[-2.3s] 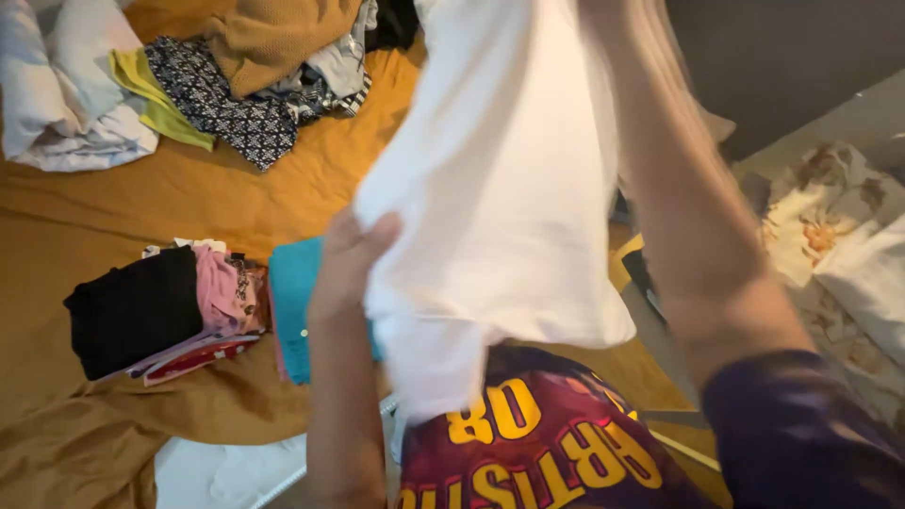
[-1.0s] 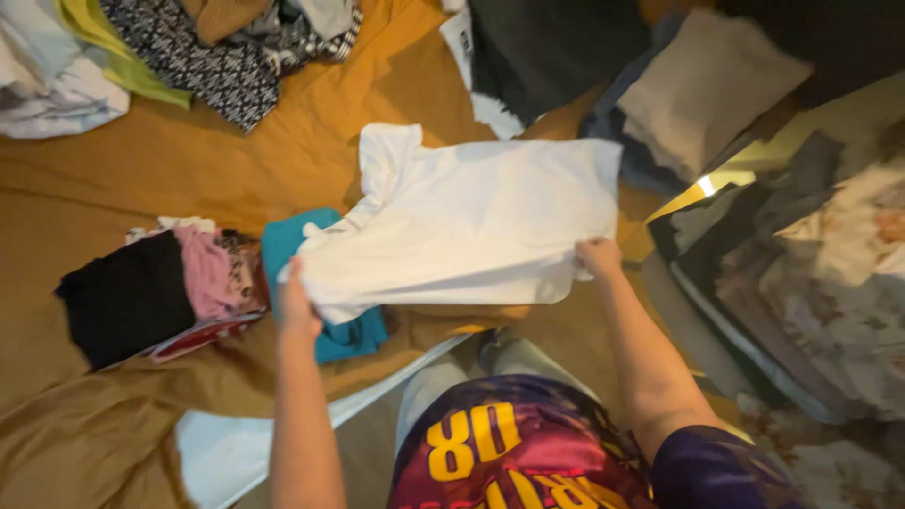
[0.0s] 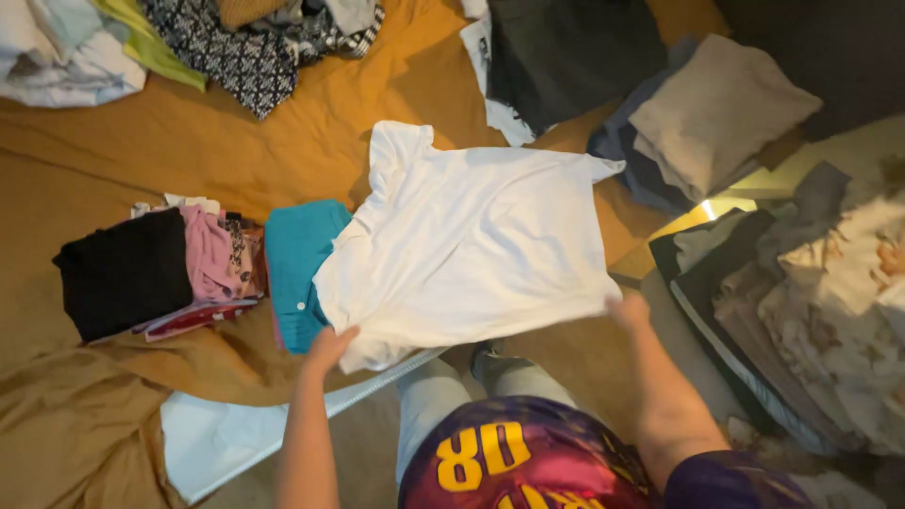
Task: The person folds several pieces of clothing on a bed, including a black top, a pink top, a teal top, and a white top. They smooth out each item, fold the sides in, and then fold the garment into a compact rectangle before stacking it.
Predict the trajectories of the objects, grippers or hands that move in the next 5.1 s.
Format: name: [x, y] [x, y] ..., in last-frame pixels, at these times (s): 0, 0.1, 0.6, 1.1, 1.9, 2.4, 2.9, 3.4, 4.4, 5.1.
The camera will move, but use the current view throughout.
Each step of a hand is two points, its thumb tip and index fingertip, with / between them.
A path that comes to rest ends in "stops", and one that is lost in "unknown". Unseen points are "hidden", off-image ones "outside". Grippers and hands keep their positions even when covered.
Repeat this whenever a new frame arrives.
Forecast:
white t-shirt: [474, 247] [472, 238] [491, 155] [466, 220] [464, 210] [464, 205] [461, 184] [468, 208] [461, 213] [472, 222]
left hand: [355, 328]/[344, 328] [349, 286]/[346, 285] [265, 223]/[256, 196] [335, 314]/[330, 317] [336, 336]/[339, 307] [348, 268]/[338, 271] [332, 233]/[327, 235] [319, 265]/[313, 275] [328, 184]/[320, 176] [361, 145]/[349, 142]
right hand: [607, 296]/[619, 297] [616, 250]/[617, 247] [804, 186]/[791, 183] [656, 273]/[654, 271] [643, 276]/[648, 265] [600, 240]/[601, 233] [600, 229]/[604, 230] [619, 228]/[627, 240] [592, 167]/[609, 164] [611, 152]/[625, 154]

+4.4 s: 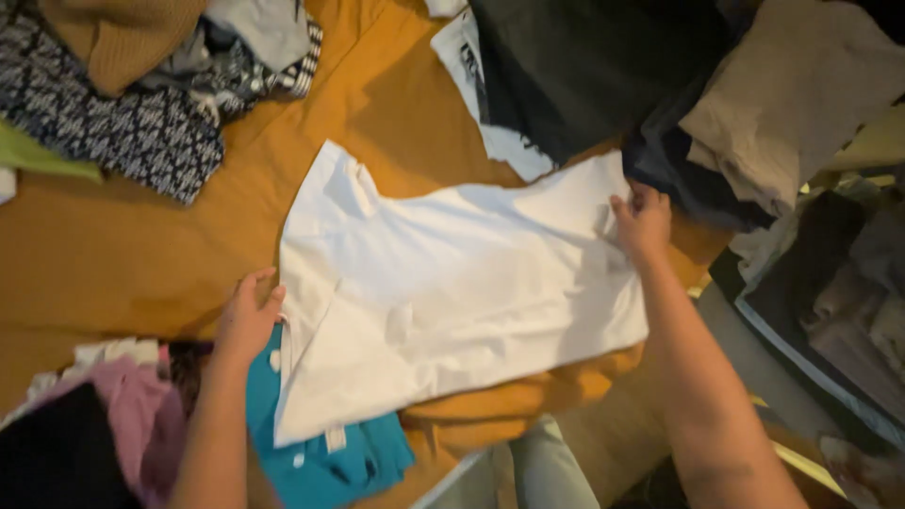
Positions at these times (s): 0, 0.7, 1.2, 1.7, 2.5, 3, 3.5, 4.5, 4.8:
white t-shirt: [460, 290] [473, 290] [473, 300] [470, 318] [475, 314] [534, 299] [566, 293] [548, 290] [485, 241]
left hand: [284, 288]/[273, 273] [318, 209]/[303, 204] [285, 305]/[287, 296] [323, 355]/[270, 341] [340, 358]/[318, 348] [580, 378]/[562, 337] [493, 346]/[454, 322] [479, 285]/[461, 276] [395, 304]/[380, 289]
right hand: [614, 200]/[635, 190] [635, 172]/[651, 170] [676, 216]/[668, 207] [589, 280]/[598, 240] [476, 331]/[485, 298] [571, 264]/[530, 269] [635, 276]/[635, 264] [615, 290]/[624, 283] [576, 196]/[576, 173]

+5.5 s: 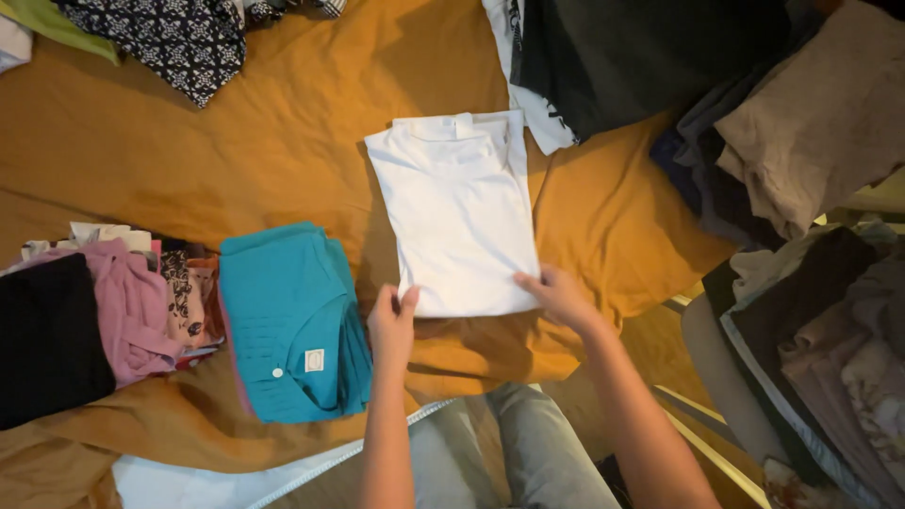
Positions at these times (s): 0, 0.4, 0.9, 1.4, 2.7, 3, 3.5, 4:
white t-shirt: [458, 218] [464, 247] [461, 187] [475, 285] [476, 249] [474, 271] [273, 322] [301, 279]
left hand: [418, 292]/[404, 306] [420, 280]/[408, 275] [406, 193]/[414, 192] [432, 297]/[433, 295] [427, 256]/[396, 249] [433, 288]/[417, 276] [297, 384]/[262, 385] [321, 323]/[269, 299]
right hand: [519, 281]/[526, 288] [520, 248]/[520, 251] [538, 174]/[537, 181] [520, 287]/[523, 290] [519, 243]/[538, 231] [512, 258]/[530, 242] [283, 287]/[259, 242] [271, 300]/[257, 263]

